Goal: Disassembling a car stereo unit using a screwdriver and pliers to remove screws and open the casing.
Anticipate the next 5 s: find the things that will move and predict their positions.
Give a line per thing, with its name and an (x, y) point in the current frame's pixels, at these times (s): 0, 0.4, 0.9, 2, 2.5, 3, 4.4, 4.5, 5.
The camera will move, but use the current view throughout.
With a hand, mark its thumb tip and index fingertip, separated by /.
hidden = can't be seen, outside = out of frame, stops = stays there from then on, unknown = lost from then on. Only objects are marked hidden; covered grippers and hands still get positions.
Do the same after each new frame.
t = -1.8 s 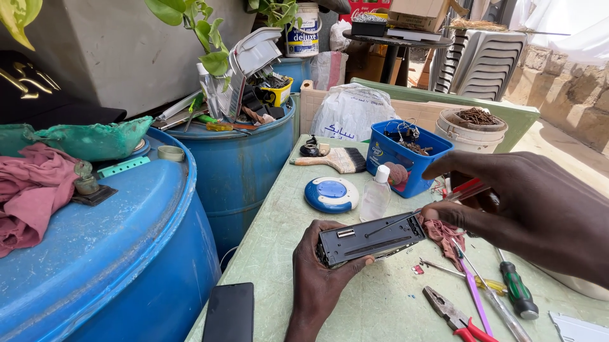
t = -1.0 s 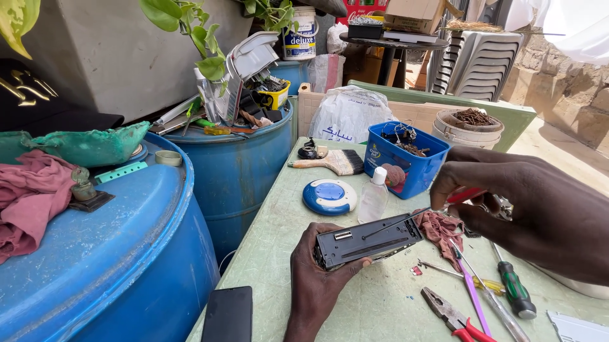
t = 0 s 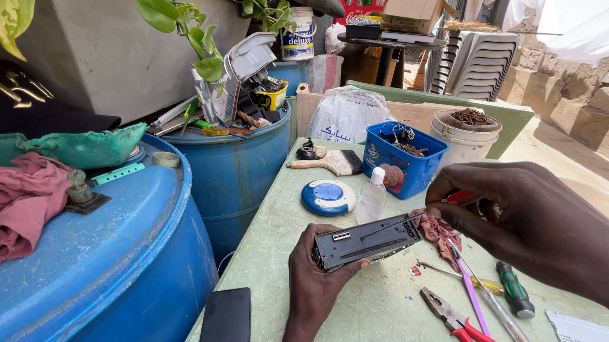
silver and black car stereo: (366, 242) (366, 242) (358, 244) (353, 246) (349, 247) (369, 246) (342, 250) stops
long red-handled screwdriver: (430, 209) (457, 210) hidden hidden hidden (451, 256) outside outside outside
left hand: (369, 260)/(340, 235) (369, 261)/(340, 235) (370, 261)/(340, 233) (371, 261)/(341, 234) (372, 263)/(343, 235) (372, 265)/(346, 236) (359, 271)/(325, 244) (368, 273)/(327, 241) (363, 271)/(322, 240)
right hand: (434, 210)/(434, 222) (451, 196)/(472, 202) (369, 239)/(364, 236) (379, 238)/(377, 242) (365, 242)/(367, 245) (414, 245)/(411, 273) (386, 266)/(381, 282) (387, 271)/(385, 289) (418, 272)/(408, 280)

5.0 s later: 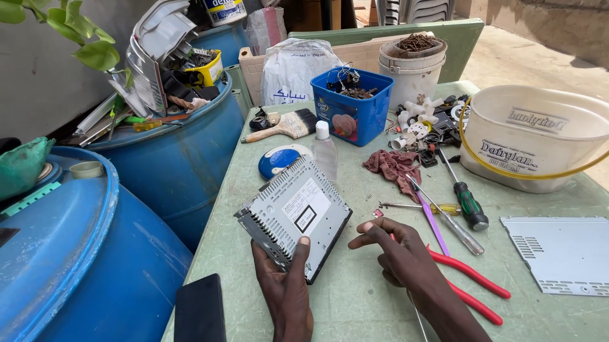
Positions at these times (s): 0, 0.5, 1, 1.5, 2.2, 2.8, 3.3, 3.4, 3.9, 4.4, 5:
silver and black car stereo: (297, 217) (279, 222) (287, 224) (287, 225) (287, 230) stops
long red-handled screwdriver: (415, 309) (414, 305) (402, 272) (405, 245) (376, 281) (374, 298) (373, 296) (373, 296) (369, 299) (369, 286) (362, 290)
left hand: (306, 239)/(265, 217) (287, 245)/(244, 226) (278, 237)/(263, 222) (280, 243)/(262, 227) (259, 239)/(227, 224) (330, 273)/(331, 256) (330, 274)/(326, 254) (329, 274)/(326, 255) (325, 268)/(327, 258) (323, 269)/(329, 259) (326, 265)/(329, 254)
right hand: (362, 224)/(357, 234) (377, 227)/(364, 226) (398, 231)/(381, 234) (428, 261)/(441, 261) (389, 305)/(379, 297) (394, 319)/(388, 323) (395, 318)/(388, 321) (395, 317)/(389, 321) (387, 313)/(384, 316) (385, 290)/(388, 300) (372, 297)/(385, 324)

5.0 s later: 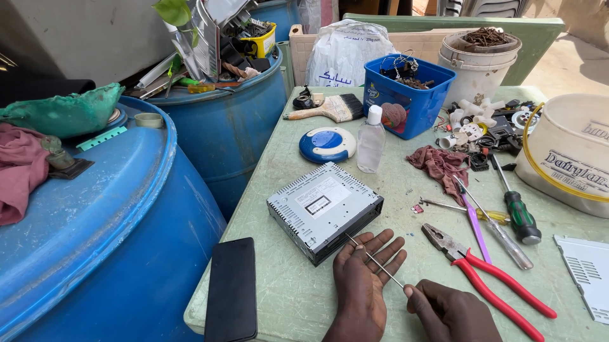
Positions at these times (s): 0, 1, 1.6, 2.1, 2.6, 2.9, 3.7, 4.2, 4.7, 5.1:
silver and black car stereo: (324, 210) (324, 210) (329, 212) (330, 223) stops
long red-handled screwdriver: (396, 280) (397, 277) (442, 276) (434, 293) (423, 301) (422, 300) (413, 305) (411, 302) stops
left hand: (367, 248)/(371, 238) (360, 254)/(372, 240) (384, 203)/(383, 189) (383, 216)/(388, 215) (364, 195)/(351, 174) stops
right hand: (407, 289)/(415, 317) (405, 284)/(406, 300) (453, 291)/(454, 297) (449, 314)/(452, 320) (438, 323)/(438, 326) (433, 318)/(435, 324) (428, 325)/(428, 329) (425, 321)/(423, 325) (423, 320)/(425, 325) (418, 303)/(405, 315)

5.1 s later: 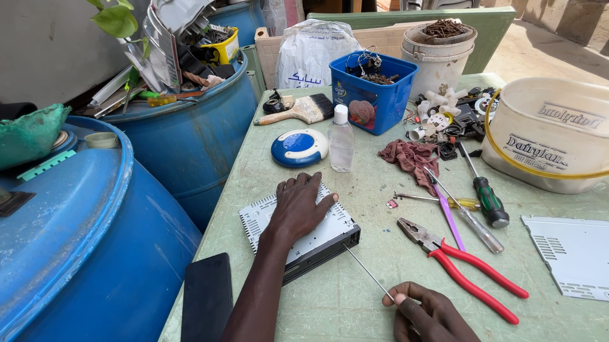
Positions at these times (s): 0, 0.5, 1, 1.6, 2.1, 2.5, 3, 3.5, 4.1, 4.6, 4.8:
long red-handled screwdriver: (386, 293) (373, 281) (385, 293) (375, 274) (402, 281) (403, 281) (407, 271) (396, 263) (387, 258) (380, 260) (378, 261)
left hand: (335, 194)/(319, 173) (334, 194)/(320, 173) (325, 193)/(323, 174) (360, 248)/(361, 268) (352, 226)/(345, 253) (301, 208)/(283, 185) (303, 209)/(283, 185) (294, 208)/(280, 183) (362, 235)/(362, 236) (371, 245)/(378, 233) (369, 245)/(378, 228)
right hand: (393, 295)/(382, 308) (385, 306)/(376, 275) (393, 296)/(397, 316) (379, 277)/(375, 293) (424, 292)/(409, 306) (413, 306)/(413, 310) (419, 264)/(418, 299) (408, 271)/(406, 279) (393, 263)/(403, 277) (388, 262)/(398, 274) (384, 267)/(397, 270)

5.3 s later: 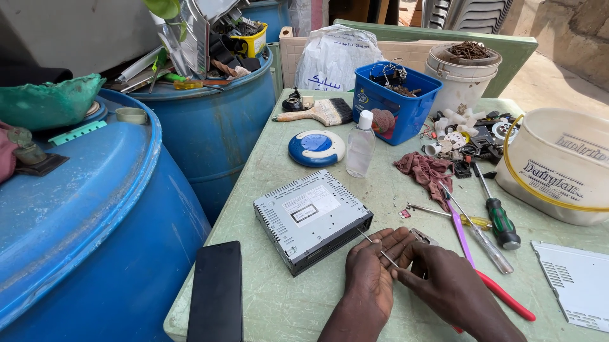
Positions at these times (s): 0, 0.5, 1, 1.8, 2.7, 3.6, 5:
silver and black car stereo: (312, 219) (312, 219) (312, 219) (312, 219) (312, 219) (312, 219) (311, 201)
long red-handled screwdriver: (394, 265) (389, 263) (387, 262) (394, 262) (401, 265) (403, 266) (385, 210)
left hand: (386, 244)/(393, 230) (383, 252)/(390, 228) (377, 244)/(388, 227) (379, 247)/(386, 227) (378, 237)/(378, 231) (362, 246)/(374, 227) (296, 227)/(248, 197)
right hand: (397, 276)/(407, 279) (392, 272)/(396, 285) (386, 269)/(405, 284) (396, 273)/(413, 278) (410, 278)/(428, 282) (411, 274)/(414, 290) (360, 214)/(360, 193)

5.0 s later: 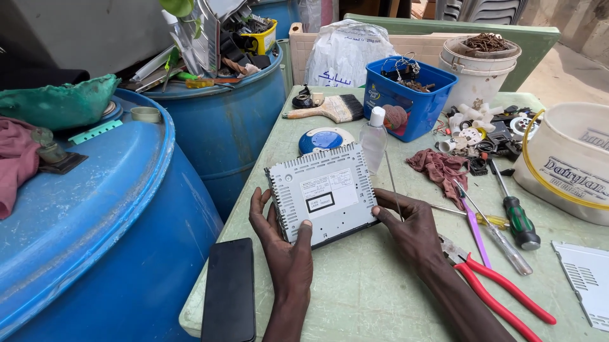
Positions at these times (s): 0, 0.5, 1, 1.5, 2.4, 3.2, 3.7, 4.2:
silver and black car stereo: (323, 196) (321, 198) (315, 203) (316, 203) (315, 206) (314, 202) (315, 203) (319, 203)
long red-handled screwdriver: (398, 205) (403, 199) (388, 199) (377, 244) (418, 188) (334, 252) (372, 227) (429, 189)
left hand: (308, 221)/(260, 192) (295, 208)/(262, 188) (285, 216)/(266, 198) (285, 213)/(264, 197) (283, 202)/(271, 192) (263, 192)/(267, 182) (261, 191)/(271, 182) (276, 195)/(283, 185)
right hand: (372, 210)/(371, 188) (372, 206)/(370, 187) (363, 201)/(360, 190) (367, 246)/(367, 253) (406, 196)/(416, 206) (326, 253)/(313, 251) (366, 231)/(362, 232) (423, 192)/(425, 199)

